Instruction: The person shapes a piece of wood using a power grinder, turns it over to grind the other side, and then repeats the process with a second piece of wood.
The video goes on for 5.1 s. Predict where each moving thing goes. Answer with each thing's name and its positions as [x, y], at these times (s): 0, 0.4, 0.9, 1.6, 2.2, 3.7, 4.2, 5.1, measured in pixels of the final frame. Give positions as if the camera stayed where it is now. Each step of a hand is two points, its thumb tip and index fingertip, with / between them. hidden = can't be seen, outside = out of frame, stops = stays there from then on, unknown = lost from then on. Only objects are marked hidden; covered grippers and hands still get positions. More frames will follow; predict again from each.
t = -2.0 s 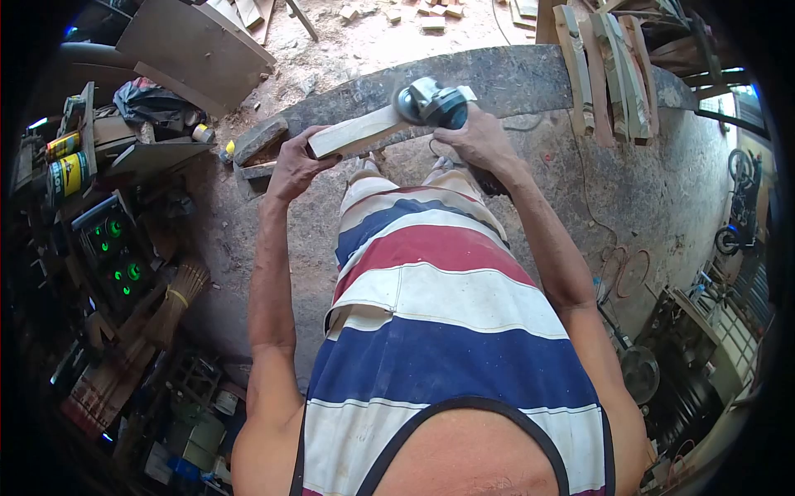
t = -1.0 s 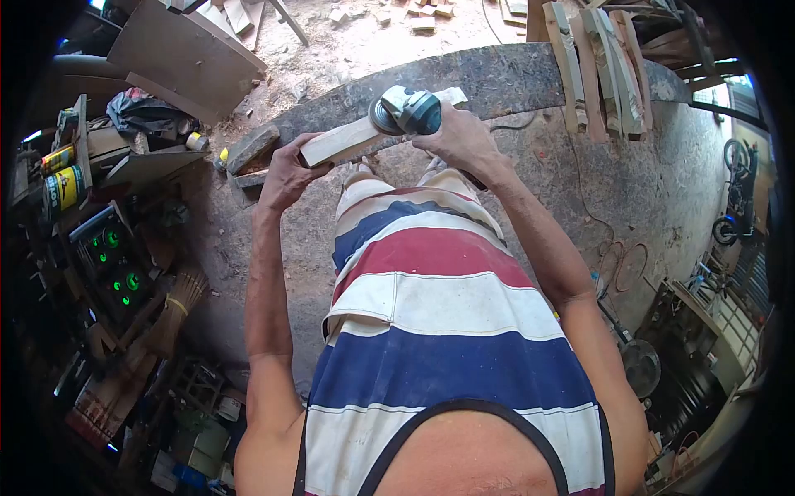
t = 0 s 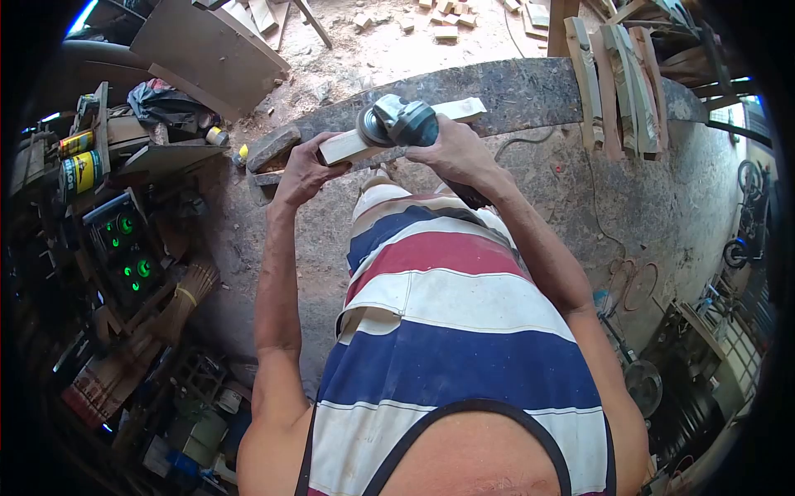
teal angle grinder: [415, 125] [434, 119] [442, 129] [447, 130] [468, 123] [454, 124] [474, 119] [549, 152]
pale curved wooden piece: [373, 139] [386, 135] [394, 133] [398, 133] [404, 130] [398, 129] [405, 126] [393, 120]
left hand: [351, 167]/[348, 139] [351, 169]/[348, 141] [350, 168]/[347, 138] [348, 168]/[345, 139] [348, 170]/[343, 141] [347, 164]/[345, 135] [350, 166]/[344, 135] [338, 152]/[338, 150]
right hand: [408, 153]/[427, 134] [428, 146]/[458, 125] [437, 156]/[462, 134] [443, 157]/[466, 137] [459, 147]/[480, 142] [452, 152]/[472, 131] [465, 144]/[485, 134] [536, 160]/[544, 163]

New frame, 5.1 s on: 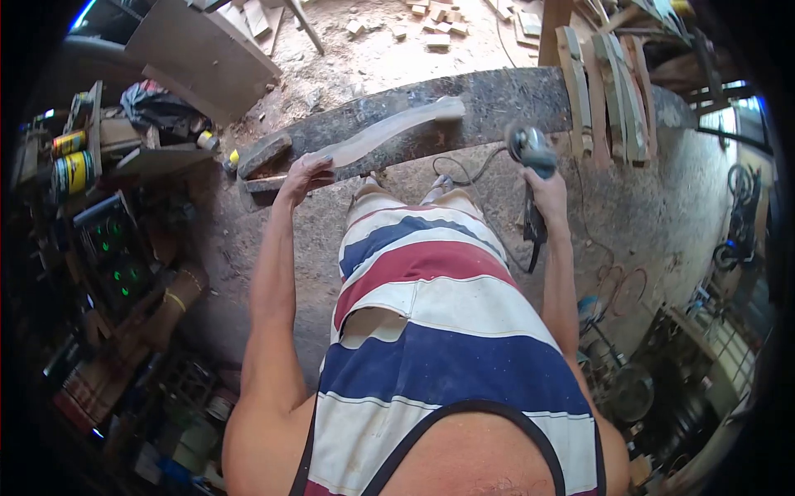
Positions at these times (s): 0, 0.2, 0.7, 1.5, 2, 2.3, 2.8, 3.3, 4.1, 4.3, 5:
teal angle grinder: [538, 161] [548, 196] [547, 220] [524, 241] [474, 224] [465, 204] [461, 224] stops
pale curved wooden piece: [384, 129] [384, 128] [393, 125] [428, 132] [439, 146] stops
left hand: [328, 160]/[328, 158] [330, 155]/[311, 143] [376, 155]/[365, 124] [418, 107]/[400, 76] [460, 112]/[439, 79] stops
right hand: [525, 169]/[532, 172] [536, 200]/[541, 203] [533, 224]/[537, 228] [515, 242]/[515, 251] [470, 223]/[465, 231] [461, 201]/[456, 210] [455, 224]/[453, 235] [460, 234]/[458, 242] [458, 231]/[455, 238] stops

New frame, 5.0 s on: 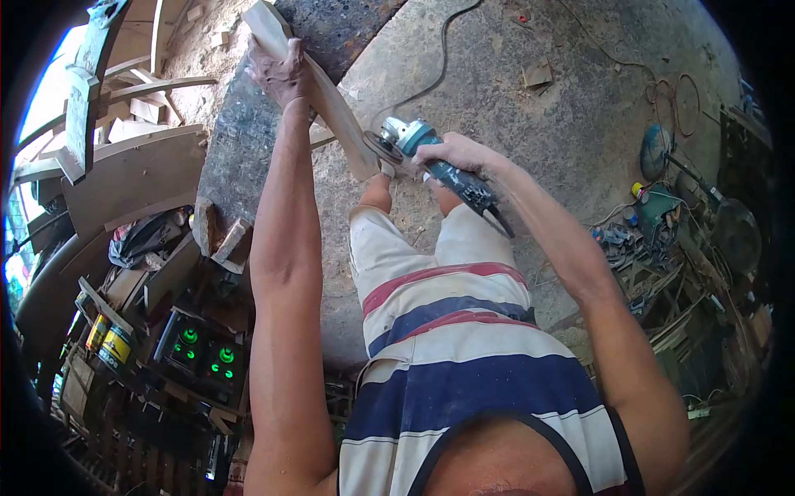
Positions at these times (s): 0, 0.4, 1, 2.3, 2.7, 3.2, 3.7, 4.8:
teal angle grinder: [429, 151] [458, 143] [561, 215] [482, 38] [434, 47] [480, 78] [458, 70] [292, 100]
pale curved wooden piece: [323, 92] [312, 87] [248, 110] [228, 119] [243, 129] [236, 126] [227, 157] [244, 201]
left hand: [298, 38]/[248, 34] [290, 33]/[244, 32] [308, 150]/[284, 145] [282, 168]/[248, 157] [248, 183]/[233, 163] [254, 163]/[233, 143] [253, 184]/[269, 175] [295, 251]/[291, 230]
right hand: [418, 159]/[429, 168] [447, 153]/[450, 157] [545, 209]/[551, 215] [463, 54]/[481, 49] [417, 74]/[451, 52] [460, 99]/[488, 85] [440, 97]/[473, 77] [307, 125]/[315, 81]

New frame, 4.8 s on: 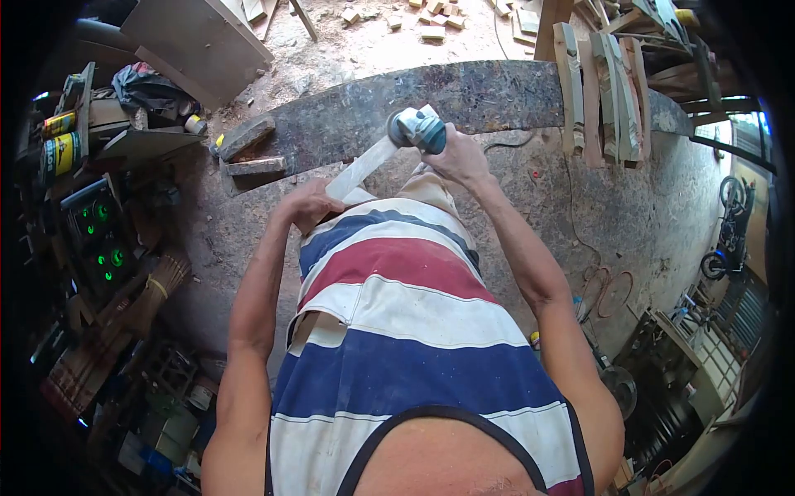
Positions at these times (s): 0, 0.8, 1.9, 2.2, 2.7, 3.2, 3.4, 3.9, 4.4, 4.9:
teal angle grinder: [429, 135] [397, 173] [522, 165] [540, 198] [513, 224] [503, 203] [506, 198] [495, 208] [485, 201] [502, 200]
pale curved wooden piece: [370, 160] [394, 142] [351, 111] [338, 97] outside outside outside outside outside outside
left hand: [341, 214]/[342, 199] [347, 210]/[349, 196] [339, 154]/[324, 132] [347, 148]/[329, 135] outside outside outside outside outside outside
right hand: [426, 155]/[446, 138] [400, 193]/[414, 163] [507, 177]/[523, 172] [525, 201]/[534, 200] [497, 220]/[500, 227] [481, 204]/[488, 210] [488, 197]/[493, 205] [477, 206]/[483, 215] [466, 200]/[472, 209] [487, 196]/[490, 206]

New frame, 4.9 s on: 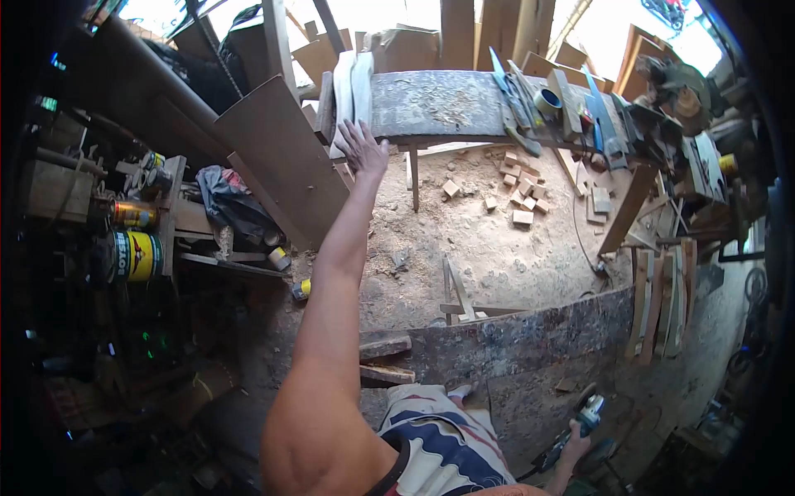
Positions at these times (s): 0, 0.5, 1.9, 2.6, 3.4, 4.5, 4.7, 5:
teal angle grinder: [584, 423] [593, 436] [613, 426] [610, 433] [609, 434] [560, 414] stops
pale curved wooden piece: [363, 94] [359, 111] stops
curved wooden piece with a knot: [642, 301] [642, 301] [544, 366] [543, 371] [544, 333] [555, 341] stops
left hand: [383, 143]/[360, 121] [525, 355]/[522, 344] [534, 391]/[527, 378] [544, 382]/[543, 369] [558, 342]/[567, 329] [572, 332]/[573, 311] stops
right hand: [575, 422]/[574, 426] [587, 433]/[583, 436] [608, 426]/[609, 425] [602, 437]/[605, 433] [598, 438]/[601, 437] [560, 412]/[553, 418] stops

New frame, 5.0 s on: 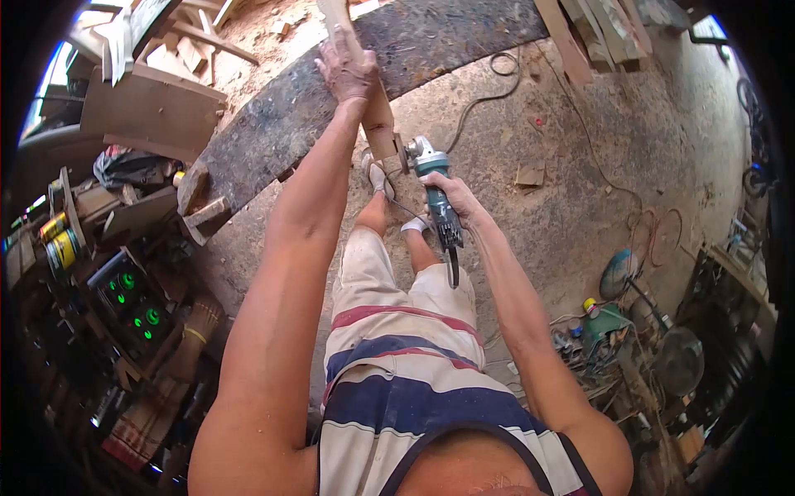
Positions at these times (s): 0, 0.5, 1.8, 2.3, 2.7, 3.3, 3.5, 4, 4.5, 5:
teal angle grinder: [436, 177] [434, 178] [430, 161] [429, 161] [429, 165] [432, 165] [433, 171] [436, 166] [437, 176] [434, 163]
right hand: [425, 179]/[427, 192] [427, 178]/[429, 192] [418, 162]/[419, 174] [419, 163]/[421, 175] [418, 164]/[419, 178] [421, 166]/[422, 180] [422, 172]/[427, 186] [425, 166]/[427, 182] [425, 180]/[429, 192] [423, 163]/[424, 180]

